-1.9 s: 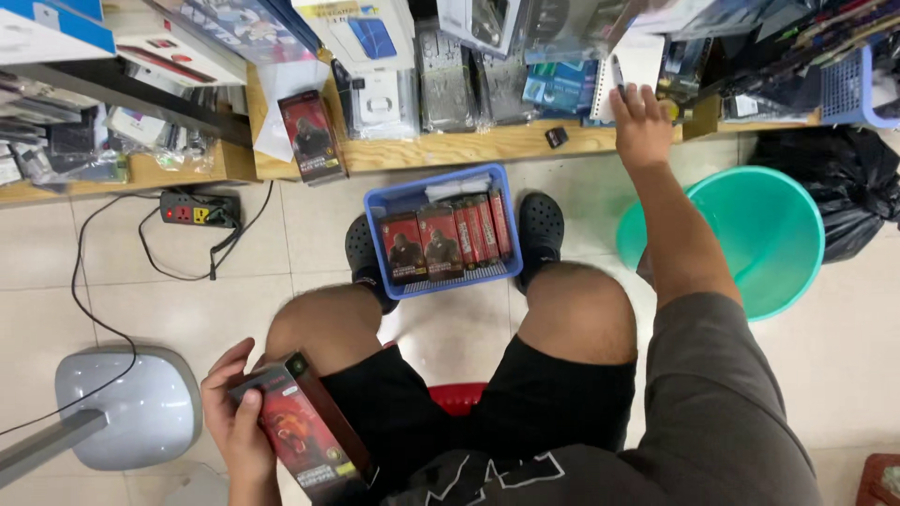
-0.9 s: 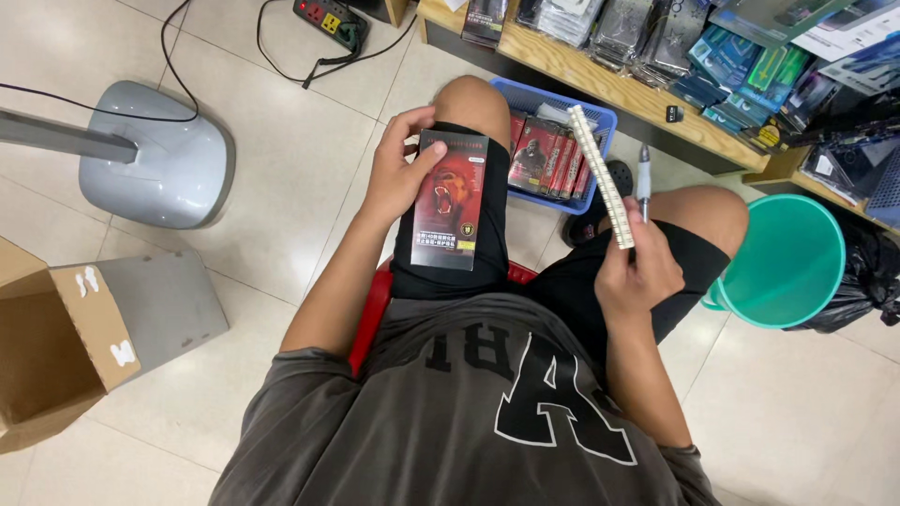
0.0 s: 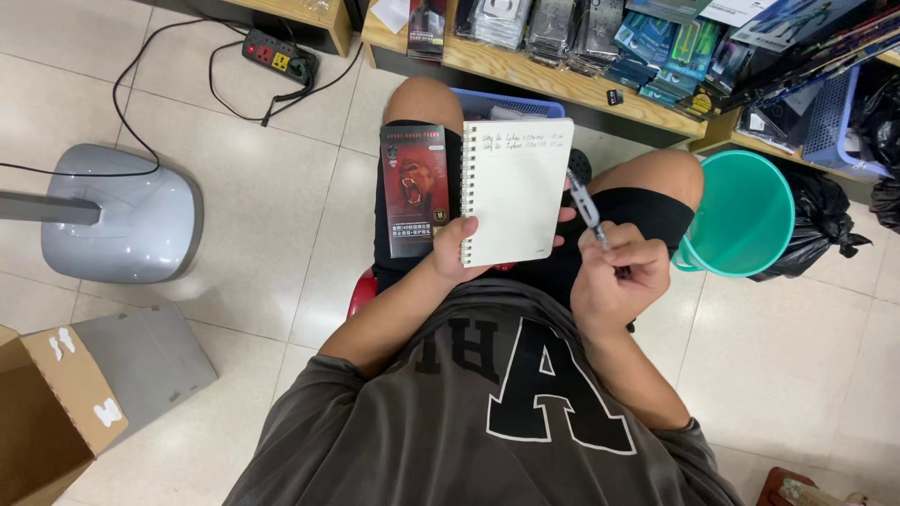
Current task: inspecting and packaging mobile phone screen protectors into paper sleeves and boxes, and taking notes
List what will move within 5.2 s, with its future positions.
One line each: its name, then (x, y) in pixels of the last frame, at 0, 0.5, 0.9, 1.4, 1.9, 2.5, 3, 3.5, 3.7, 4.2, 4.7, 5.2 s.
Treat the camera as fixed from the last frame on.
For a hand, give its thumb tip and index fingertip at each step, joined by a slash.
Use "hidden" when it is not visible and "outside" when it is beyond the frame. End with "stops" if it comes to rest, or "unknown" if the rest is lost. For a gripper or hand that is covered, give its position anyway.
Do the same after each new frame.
white spiral notebook: (516, 191) (530, 224) (536, 254) (530, 268) (534, 283) (532, 291) stops
clear pen with grey grip: (591, 218) (605, 261) (588, 267) (595, 294) (591, 315) (580, 316) stops
left hand: (472, 226)/(520, 159) (488, 217)/(543, 186) (503, 261)/(535, 254) (493, 229)/(545, 226) (491, 255)/(557, 233) (494, 258)/(556, 224) stops
right hand: (586, 240)/(611, 267) (641, 257)/(647, 278) (558, 249)/(584, 251) (541, 264)/(557, 266) (548, 276)/(548, 272) (536, 271)/(542, 282) (533, 271)/(539, 282) (533, 271)/(538, 281) (531, 272)/(535, 282) (534, 268)/(538, 285) (537, 266)/(543, 289) (537, 267)/(546, 293)

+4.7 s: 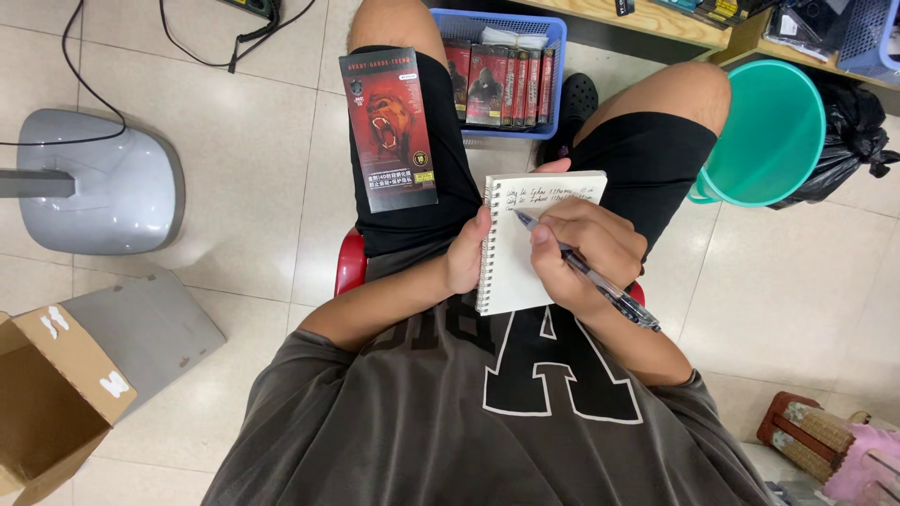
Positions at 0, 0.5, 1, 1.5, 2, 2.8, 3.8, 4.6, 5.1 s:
white spiral notebook: (533, 243) (534, 242) (531, 243) (532, 241) (532, 240) (534, 237) (530, 223) (525, 234) (527, 233)
clear pen with grey grip: (589, 271) (590, 272) (589, 268) (600, 269) (596, 265) (601, 266) (609, 240) (587, 259) (594, 258)
left hand: (480, 211)/(557, 165) (481, 211)/(555, 164) (481, 209)/(554, 161) (476, 210)/(558, 159) (476, 205)/(557, 157) (475, 203)/(555, 154) (479, 180)/(548, 137) (466, 192)/(546, 143) (474, 180)/(549, 149)
right hand: (536, 216)/(544, 241) (537, 216)/(548, 245) (533, 217)/(540, 237) (548, 216)/(554, 239) (545, 211)/(552, 236) (547, 206)/(555, 239) (549, 201)/(563, 203) (535, 205)/(541, 219) (541, 205)/(546, 219)

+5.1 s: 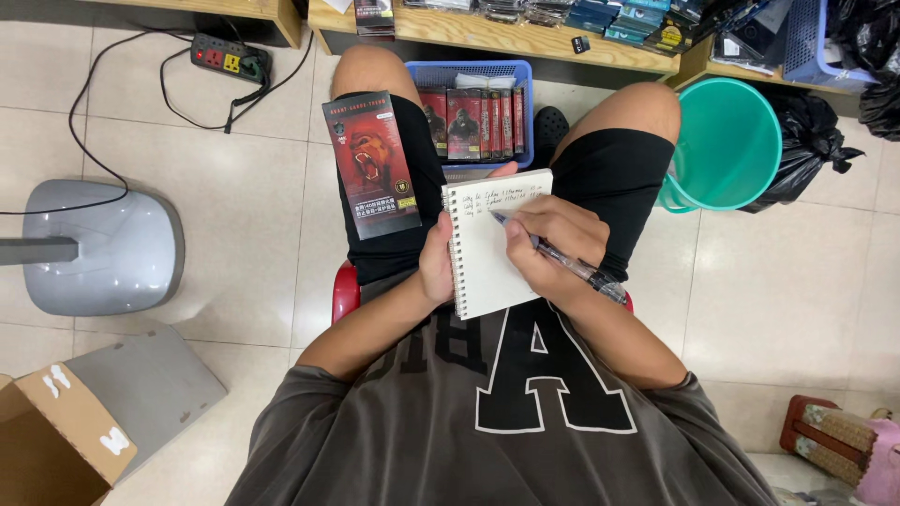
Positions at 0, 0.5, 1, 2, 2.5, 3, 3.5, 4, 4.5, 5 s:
clear pen with grey grip: (560, 257) (563, 263) (572, 260) (575, 258) (576, 264) (590, 255) (582, 255) (584, 256) (602, 250) (613, 220)
right hand: (506, 214)/(513, 227) (511, 216)/(516, 232) (518, 217)/(524, 228) (522, 212)/(527, 228) (523, 214)/(530, 233) (533, 207)/(545, 231) (526, 209)/(536, 231) (530, 207)/(541, 232) (546, 206)/(559, 232) (563, 191)/(556, 202)

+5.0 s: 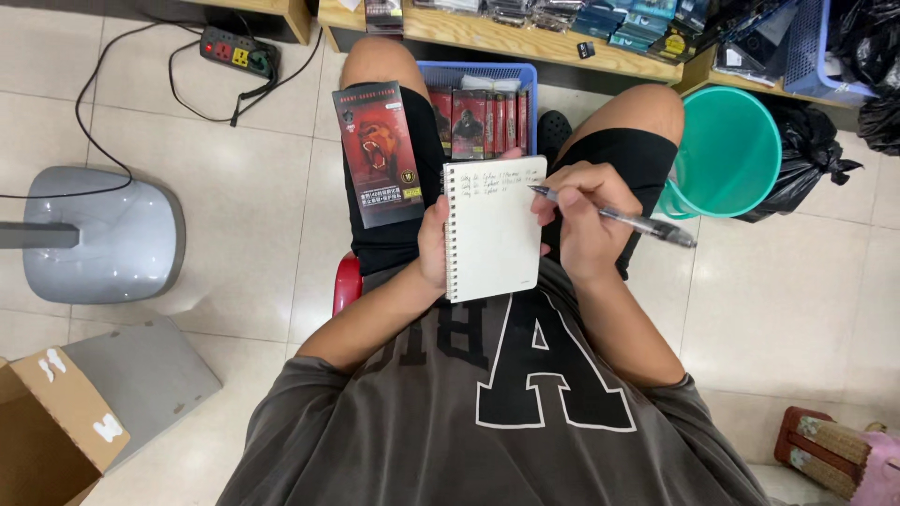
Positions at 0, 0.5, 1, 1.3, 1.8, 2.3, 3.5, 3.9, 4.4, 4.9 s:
clear pen with grey grip: (613, 215) (584, 250) (583, 254) (583, 255) (583, 254) (594, 250) stops
left hand: (436, 198)/(523, 154) (432, 210)/(511, 160) (432, 214)/(512, 163) stops
right hand: (565, 184)/(558, 197) (531, 204)/(535, 221) (526, 209)/(532, 223) (530, 207)/(531, 221) (532, 205)/(535, 226) (537, 206)/(541, 231) (540, 209)/(542, 227) (537, 209)/(542, 231) (542, 203)/(547, 230) (542, 200)/(549, 230)

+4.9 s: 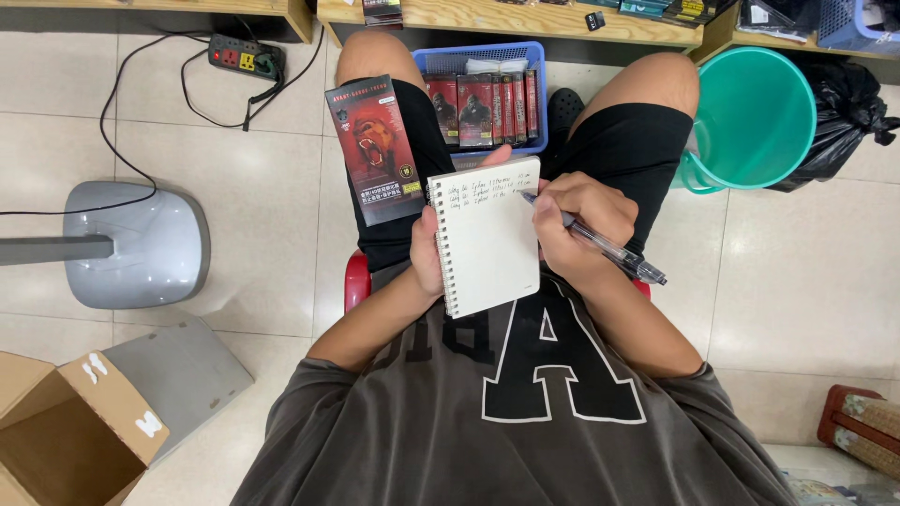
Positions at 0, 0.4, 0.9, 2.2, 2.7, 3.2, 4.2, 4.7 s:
red screen protector box with roaring ape: (374, 149) (374, 149) (374, 149) (374, 149) (374, 149) (369, 126) outside outside
white spiral notebook: (487, 236) (488, 238) (485, 239) (501, 199) (524, 114) outside outside outside
clear pen with grey grip: (593, 238) (601, 237) (604, 236) (570, 203) (606, 182) (784, 38) outside outside
left hand: (427, 216)/(506, 151) (421, 211)/(507, 144) (417, 214)/(508, 145) (431, 163)/(496, 104) (432, 138)/(405, 50) (417, 181)/(378, 129) outside (379, 43)/(396, 67)
right hand: (539, 188)/(549, 218) (546, 188)/(555, 219) (552, 190)/(556, 218) (521, 165)/(536, 182) (551, 147)/(540, 139) (743, 28)/(751, 23) outside outside

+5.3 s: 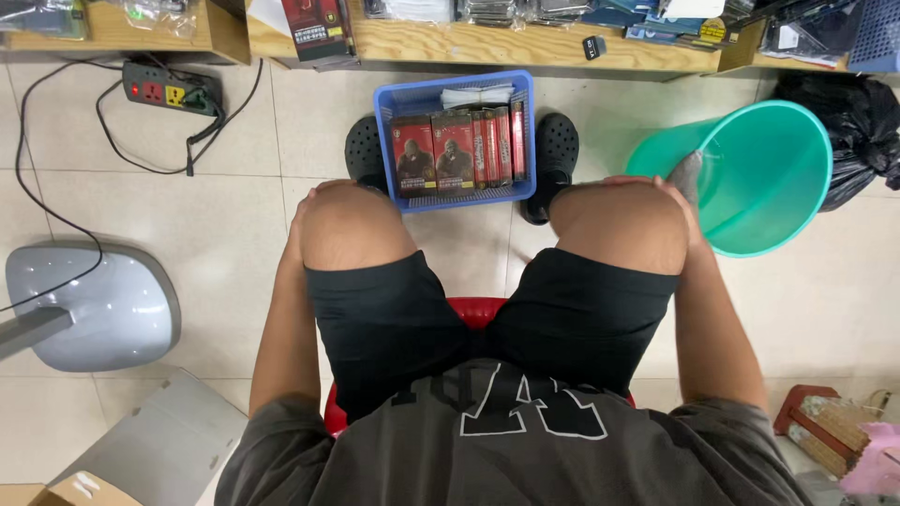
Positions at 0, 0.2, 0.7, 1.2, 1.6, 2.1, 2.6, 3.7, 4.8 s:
red screen protector box with dark gorilla: (453, 152) (453, 152) (453, 152) (450, 141) (446, 148) (465, 124) (449, 54) (514, 55) (513, 60)
left hand: (311, 191)/(347, 176) (305, 207)/(341, 177) (449, 73)/(457, 75) (338, 36)/(338, 33) (362, 29)/(366, 30) (354, 35)/(355, 26) (506, 111)/(386, 14) (504, 102)/outside (531, 135)/outside
right hand: (632, 185)/(610, 187) (662, 202)/(637, 182) (517, 168)/(527, 159) (436, 149)/(474, 123) (444, 148)/(466, 142) (470, 122)/(484, 113) (465, 99)/(487, 74) (542, 60)/(564, 19) (589, 23)/(582, 1)

